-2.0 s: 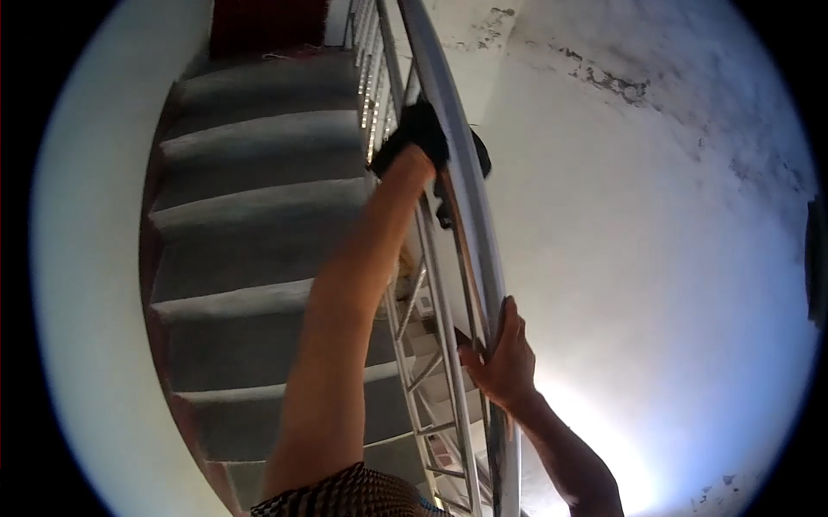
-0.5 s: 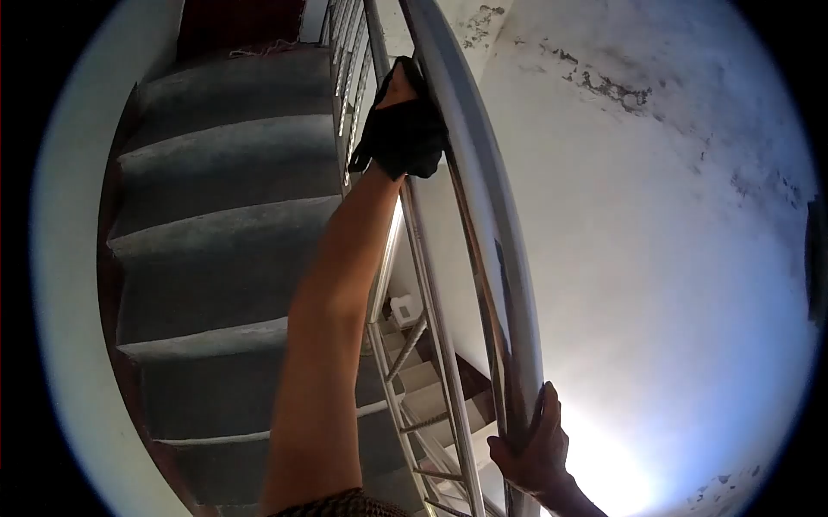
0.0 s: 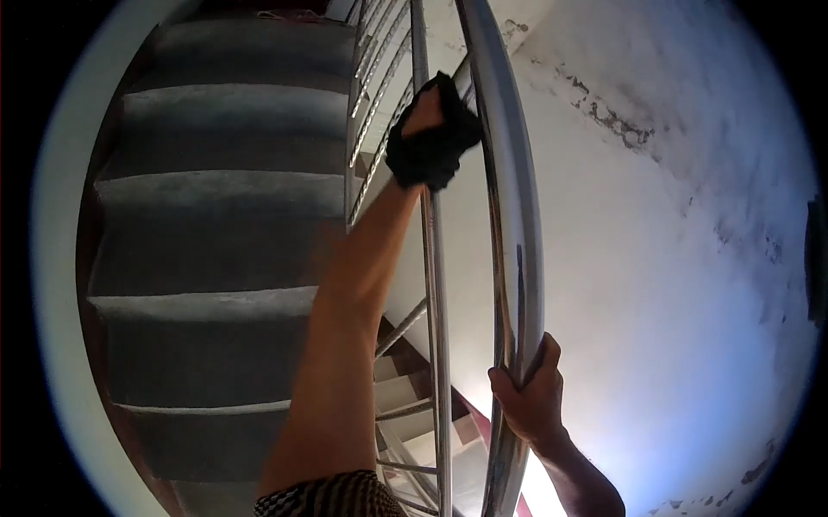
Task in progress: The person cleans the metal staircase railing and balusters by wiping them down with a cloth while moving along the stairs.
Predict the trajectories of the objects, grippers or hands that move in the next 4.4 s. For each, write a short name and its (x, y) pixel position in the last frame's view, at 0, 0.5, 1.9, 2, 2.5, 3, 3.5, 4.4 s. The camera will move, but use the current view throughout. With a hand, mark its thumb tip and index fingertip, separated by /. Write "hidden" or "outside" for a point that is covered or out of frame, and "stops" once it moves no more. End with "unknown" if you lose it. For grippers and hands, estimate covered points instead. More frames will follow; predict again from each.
black cleaning cloth: (433, 140) (433, 228) (434, 246) (438, 254) (408, 388) (433, 357) (400, 440) (414, 475)
left hand: (459, 112)/(453, 91) (447, 198)/(455, 181) (423, 180)/(426, 185) (429, 193)/(435, 197) (451, 391)/(420, 358) (429, 316)/(450, 330) (455, 443)/(422, 424) (455, 447)/(433, 431)
right hand: (498, 374)/(539, 336) (495, 371)/(535, 337) (494, 371)/(534, 339) (496, 372)/(534, 341) (494, 362)/(541, 331) (491, 362)/(537, 333) (483, 353)/(526, 326) (491, 364)/(530, 336)

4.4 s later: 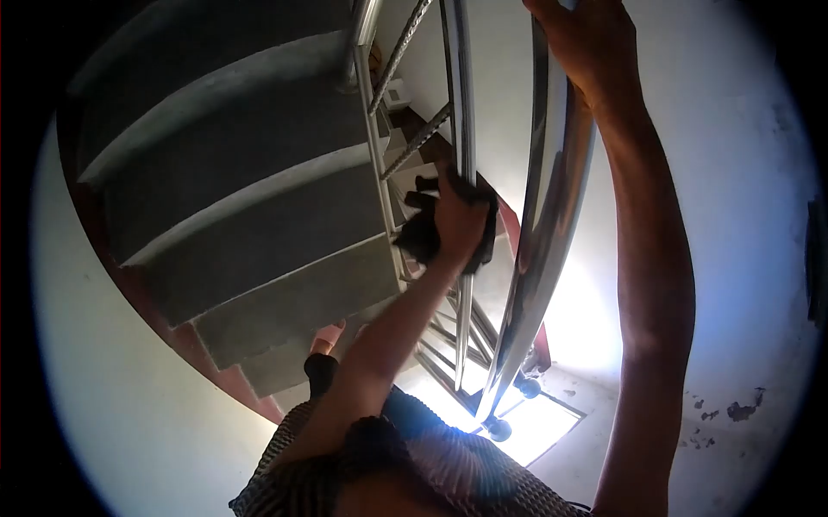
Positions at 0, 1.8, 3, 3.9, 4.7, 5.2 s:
black cleaning cloth: (431, 226) (433, 326) (477, 328) (475, 357) (479, 376) (418, 397)
left hand: (484, 189)/(457, 165) (450, 316)/(474, 298) (463, 331)/(470, 326) (442, 366)/(440, 354) (407, 391)/(403, 381) (411, 384)/(405, 381)
right hand: outside (451, 331)/(464, 315) (461, 320)/(464, 312) (455, 366)/(468, 363) (457, 377)/(472, 379) (417, 394)/(419, 389)

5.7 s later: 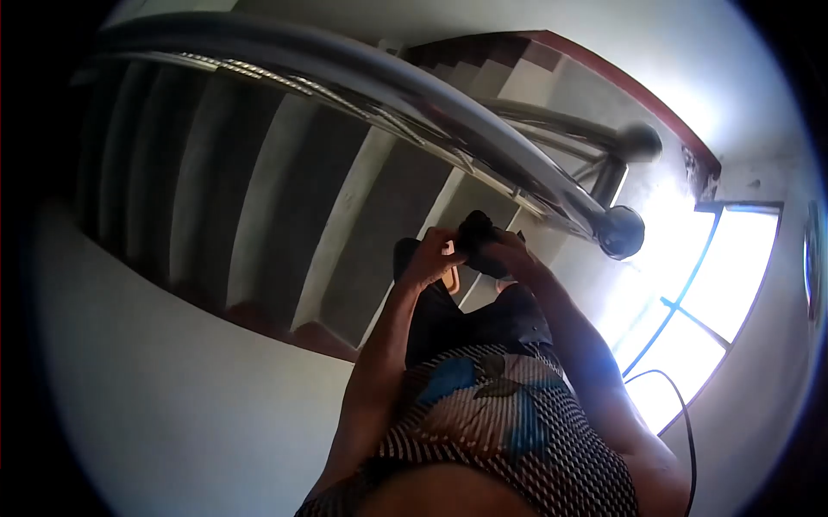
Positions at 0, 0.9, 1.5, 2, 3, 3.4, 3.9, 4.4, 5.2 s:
black cleaning cloth: (479, 240) (484, 253) (519, 190) (518, 201) (530, 241) (577, 233) (549, 232) (546, 234) (559, 244)
left hand: (463, 256)/(459, 234) (466, 261)/(480, 244) (473, 174)/(502, 166) (482, 165)/(508, 162) (483, 163)/(505, 156) (484, 164)/(506, 159) (526, 194)/(550, 192) (523, 183)/(541, 179) (541, 202)/(558, 202)
right hand: (485, 248)/(477, 238) (466, 249)/(471, 237) (497, 177)/(529, 188) (507, 180)/(521, 186) (511, 228)/(524, 227) (565, 222)/(588, 232) (556, 231)/(560, 226) (557, 231)/(559, 228) (579, 239)/(579, 235)

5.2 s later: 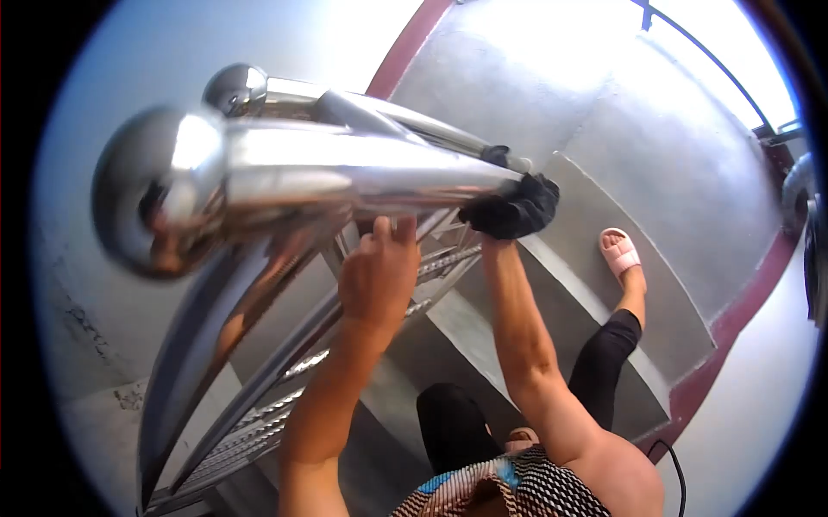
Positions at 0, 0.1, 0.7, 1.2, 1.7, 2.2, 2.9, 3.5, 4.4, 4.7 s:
black cleaning cloth: (514, 207) (503, 209) (489, 253) (480, 223) (523, 228) (519, 243) (504, 228) (520, 226) (433, 309) (447, 270)
left hand: (406, 246)/(398, 220) (404, 239)/(397, 216) (397, 244)/(399, 213) (393, 249)/(399, 216) (389, 253)/(394, 217) (391, 250)/(396, 211) (387, 251)/(390, 214) (378, 254)/(381, 214) (395, 239)/(396, 212) (394, 381)/(378, 361)
right hand: (505, 166)/(502, 163) (480, 163)/(488, 166) (461, 263)/(459, 252) (464, 234)/(476, 228) (488, 222)/(499, 218) (527, 243)/(519, 240) (477, 225)/(499, 218) (537, 218)/(528, 210) (427, 303)/(431, 311) (445, 276)/(451, 250)

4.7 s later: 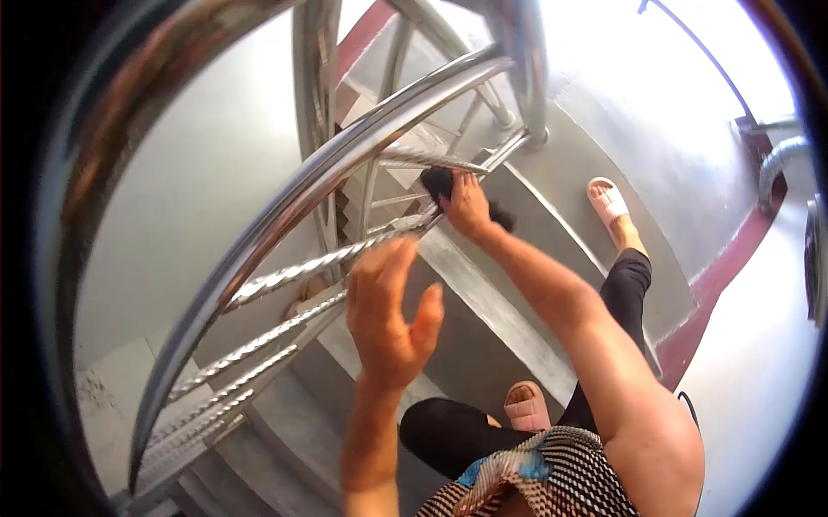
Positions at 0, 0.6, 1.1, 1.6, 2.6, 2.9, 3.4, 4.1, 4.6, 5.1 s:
black cleaning cloth: (446, 191) (461, 282) (482, 173) (465, 172) (446, 254) (459, 177) (386, 262) (340, 241) (427, 222) (340, 335)
left hand: (428, 280)/(412, 241) (339, 313)/(337, 297) (341, 328)/(337, 311) (345, 330)/(341, 309) (370, 299)/(368, 283) (349, 318)/(351, 302) (334, 342)/(339, 321) (321, 364)/(320, 344) (320, 369)/(322, 346) (299, 399)/(300, 380)
right hand: (444, 199)/(453, 169) (463, 274)/(458, 260) (461, 187)/(451, 172) (474, 196)/(469, 179) (429, 225)/(438, 221) (434, 177)/(445, 170) (395, 266)/(387, 243) (332, 245)/(332, 226) (424, 233)/(427, 212) (344, 330)/(342, 314)

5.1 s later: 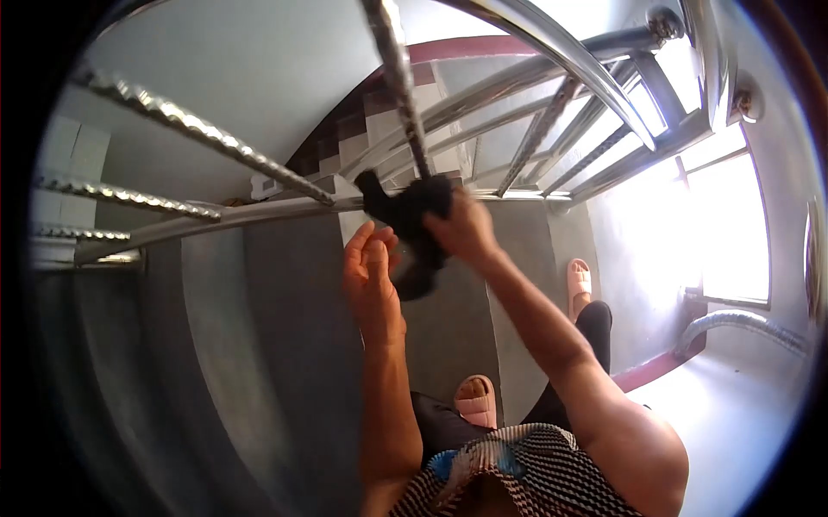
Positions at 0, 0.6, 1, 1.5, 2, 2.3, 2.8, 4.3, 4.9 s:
black cleaning cloth: (414, 220) (437, 227) (475, 212) (463, 208) (489, 245) (486, 213) (410, 218) (445, 252) (408, 198)
left hand: (377, 239)/(374, 223) (363, 232)/(367, 216) (349, 249)/(348, 234) (373, 228)/(371, 211) (387, 240)/(388, 224) (382, 253)/(381, 236) (349, 251)/(347, 235) (367, 258)/(363, 235) (278, 301)/(281, 278)
right hand: (430, 216)/(437, 201) (448, 209)/(434, 182) (491, 193)/(486, 191) (477, 207)/(479, 208) (508, 240)/(495, 234) (503, 206)/(485, 194) (424, 207)/(404, 200) (438, 243)/(434, 222) (410, 195)/(410, 188)

